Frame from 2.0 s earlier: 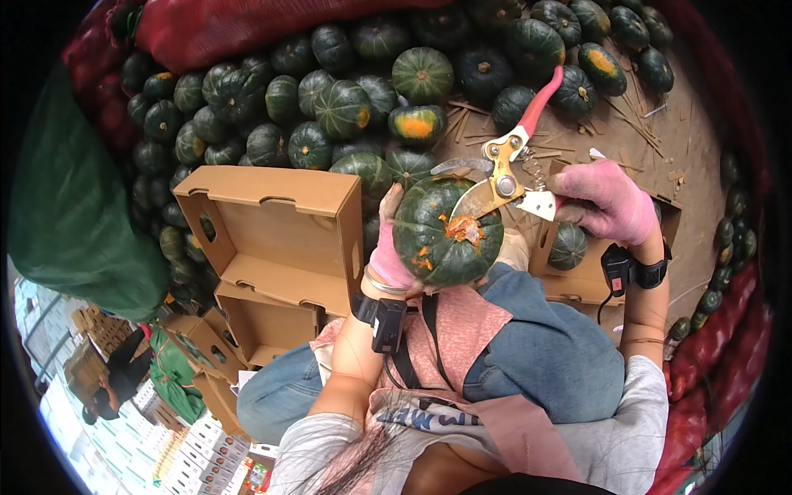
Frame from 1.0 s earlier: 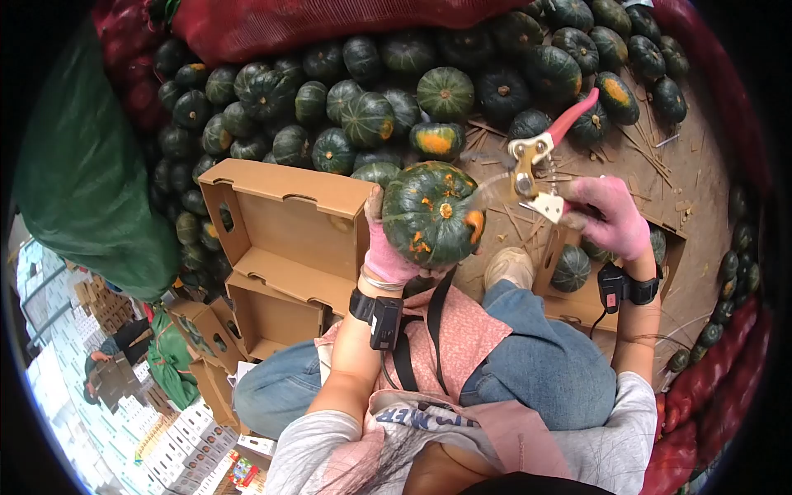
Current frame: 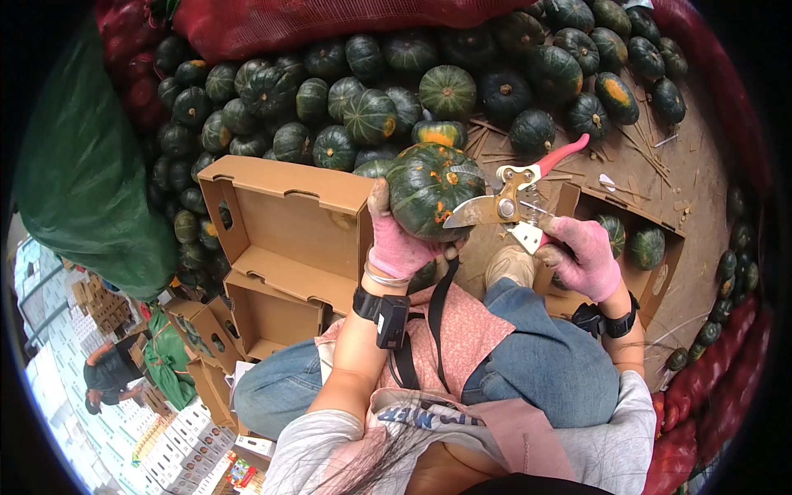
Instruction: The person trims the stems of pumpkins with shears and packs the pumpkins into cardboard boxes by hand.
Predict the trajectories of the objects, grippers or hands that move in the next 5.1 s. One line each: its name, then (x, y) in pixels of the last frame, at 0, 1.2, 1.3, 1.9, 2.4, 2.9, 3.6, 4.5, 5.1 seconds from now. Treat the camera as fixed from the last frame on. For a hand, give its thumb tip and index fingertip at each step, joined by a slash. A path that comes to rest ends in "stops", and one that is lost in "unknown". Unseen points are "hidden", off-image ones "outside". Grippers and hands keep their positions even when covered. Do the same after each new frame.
red-handled pruning shears: (509, 208) (508, 212) (509, 211) (509, 211) (511, 214) (510, 209) (516, 189) (525, 180) (520, 172)
green pumpkin with orange scabs: (434, 193) (439, 190) (440, 191) (444, 194) (448, 199) (440, 194) (453, 203) (451, 202) (464, 215)
left hand: (358, 180)/(452, 174) (374, 176)/(451, 172) (376, 178)/(455, 173) (378, 179)/(456, 176) (386, 182)/(459, 182) (378, 180)/(453, 178) (385, 188)/(457, 174) (383, 195)/(459, 173) (397, 203)/(469, 182)
right hand: (539, 256)/(542, 230) (541, 258)/(546, 240) (540, 258)/(545, 238) (542, 261)/(546, 234) (548, 258)/(551, 233) (549, 258)/(549, 234) (547, 247)/(548, 219) (553, 235)/(559, 212) (550, 226)/(554, 206)

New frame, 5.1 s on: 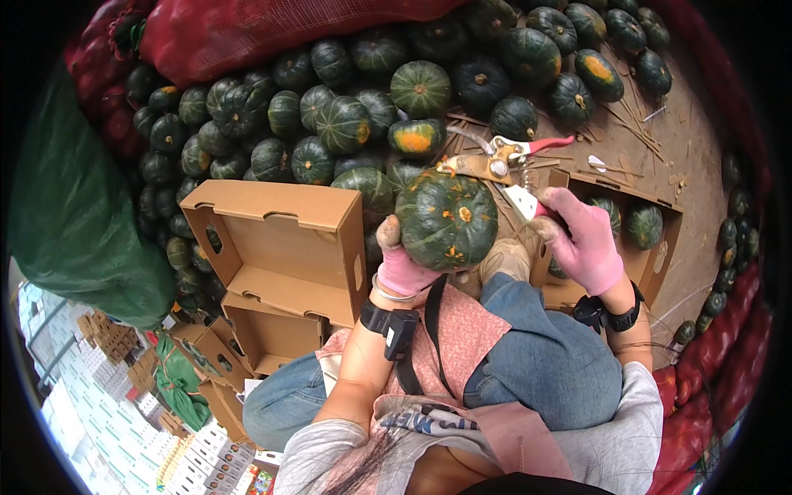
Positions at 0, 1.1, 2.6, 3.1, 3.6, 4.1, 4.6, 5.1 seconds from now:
red-handled pruning shears: (500, 168) (501, 168) (501, 199) (490, 179) (514, 169) (498, 184) (510, 188) (503, 197)
green pumpkin with orange scabs: (445, 220) (455, 226) (446, 225) (456, 232) (453, 212) (436, 206) (434, 199) (419, 195)
left hand: (373, 217)/(449, 182) (382, 220)/(451, 183) (377, 199)/(446, 183) (379, 201)/(459, 186) (402, 235)/(443, 176) (390, 232)/(445, 179) (410, 241)/(426, 170) (426, 246)/(390, 169)
right hand: (537, 223)/(540, 201) (539, 223)/(543, 200) (544, 248)/(545, 225) (533, 233)/(536, 210) (549, 228)/(551, 199) (535, 236)/(537, 216) (545, 240)/(549, 223) (545, 247)/(544, 229)

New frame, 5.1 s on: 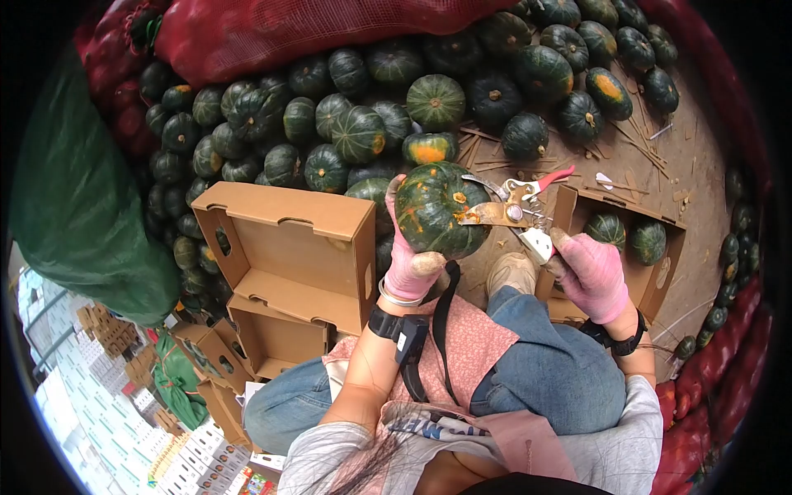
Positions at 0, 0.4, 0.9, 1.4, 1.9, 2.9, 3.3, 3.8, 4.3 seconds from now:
red-handled pruning shears: (515, 213) (519, 173) (532, 141) (495, 205) (713, 232) (696, 224) (539, 135) (493, 215) (499, 171)
green pumpkin with orange scabs: (442, 210) (464, 225) (443, 205) (439, 204) (575, 256) (612, 297) (621, 284) stops
left hand: (441, 258)/(406, 181) (461, 269)/(433, 179) (454, 244)/(404, 165) (434, 222)/(401, 173) (551, 291)/(571, 221) (611, 317)/(619, 279) (547, 260)/(559, 253) (465, 117)/(437, 74) (366, 103)/(440, 73)
right hand: (553, 262)/(553, 245) (547, 227)/(552, 205) (552, 199)/(555, 180) (531, 254)/(525, 222) (695, 261)/(698, 255) (686, 254)/(684, 249) (572, 153)/(577, 149) (516, 235)/(522, 229) (522, 187)/(529, 179)

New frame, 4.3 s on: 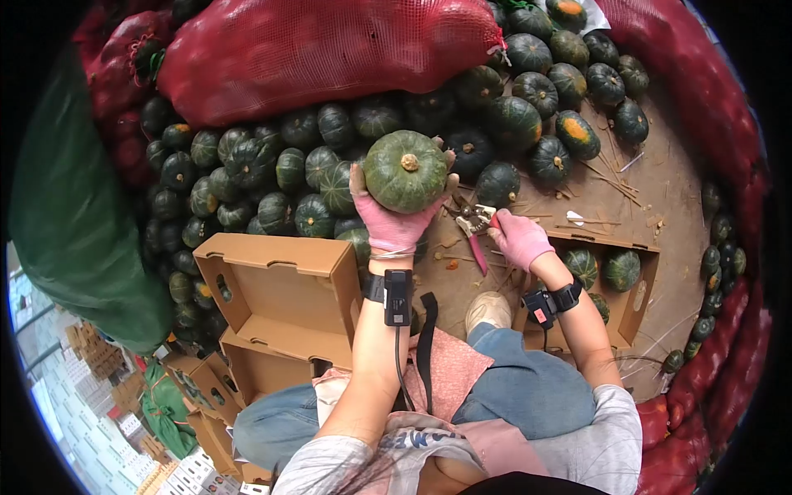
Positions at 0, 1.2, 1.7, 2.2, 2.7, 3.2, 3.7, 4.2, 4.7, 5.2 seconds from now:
light green pumpkin: (406, 171) (386, 217) (419, 187) (432, 218) (422, 228) (464, 259) hidden hidden hidden hidden
green striped pumpkin: (429, 109) (433, 132) (552, 252) (611, 321) stops
dark green pumpkin: (469, 152) (469, 152) (469, 152) (469, 152) (469, 152) (470, 161) (507, 188) (452, 248) (449, 160) (448, 167)
left hand: (350, 166)/(415, 136) (340, 238)/(390, 186) (428, 191)/(404, 165) (438, 223)/(424, 192) (433, 239)/(414, 200) (466, 290)/(473, 239) (471, 270)/(452, 221) (439, 239)/(451, 215) (467, 187)/(459, 138) (477, 189)/(462, 152)
right hand: (493, 232)/(501, 223) (437, 165)/(425, 103) (566, 264)/(554, 219) (616, 329)/(623, 310) (529, 310)/(538, 306) (486, 194)/(468, 154) (547, 185)/(488, 144) (495, 245)/(483, 223) (528, 169)/(559, 134) (534, 178)/(552, 140)

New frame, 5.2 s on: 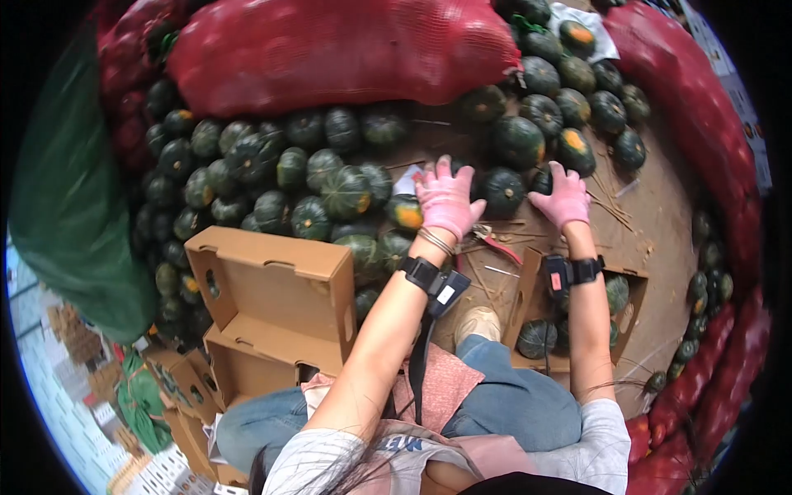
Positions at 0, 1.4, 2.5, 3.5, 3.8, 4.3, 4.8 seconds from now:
large dark green pumpkin: (385, 126) (608, 277) (562, 309) (615, 365) (662, 450) hidden hidden
left hand: (478, 204)/(466, 167) (459, 250)/(449, 208) (556, 306)/(557, 286) (577, 378)/(627, 302) (400, 255)/(405, 188) (419, 317)/(421, 279) (441, 379)/(453, 341)
right hand: (534, 198)/(554, 162) (619, 302)/(616, 242) (566, 312)/(579, 293) (589, 395)/(645, 321) (651, 460)/(691, 417) unknown

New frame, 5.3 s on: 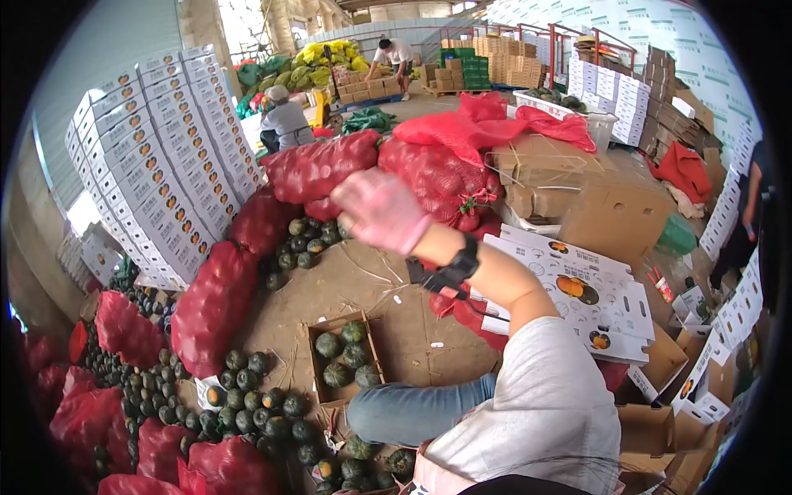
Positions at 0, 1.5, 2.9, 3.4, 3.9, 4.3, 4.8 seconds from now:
green ribbed pumpkin: outside outside outside (302, 385) (331, 390) stops
left hand: (361, 463)/(350, 465) (358, 448)/(351, 455) (371, 470)/(370, 480) (350, 438)/(342, 440) (351, 402)/(348, 401) (357, 403)/(353, 404) (359, 398)/(351, 398)
right hand: (344, 215)/(343, 197) (296, 489)/(285, 492) (286, 494)/outside (311, 392)/(291, 387) (344, 399)/(319, 387) (350, 378)/(348, 378) (338, 321)/(340, 316)

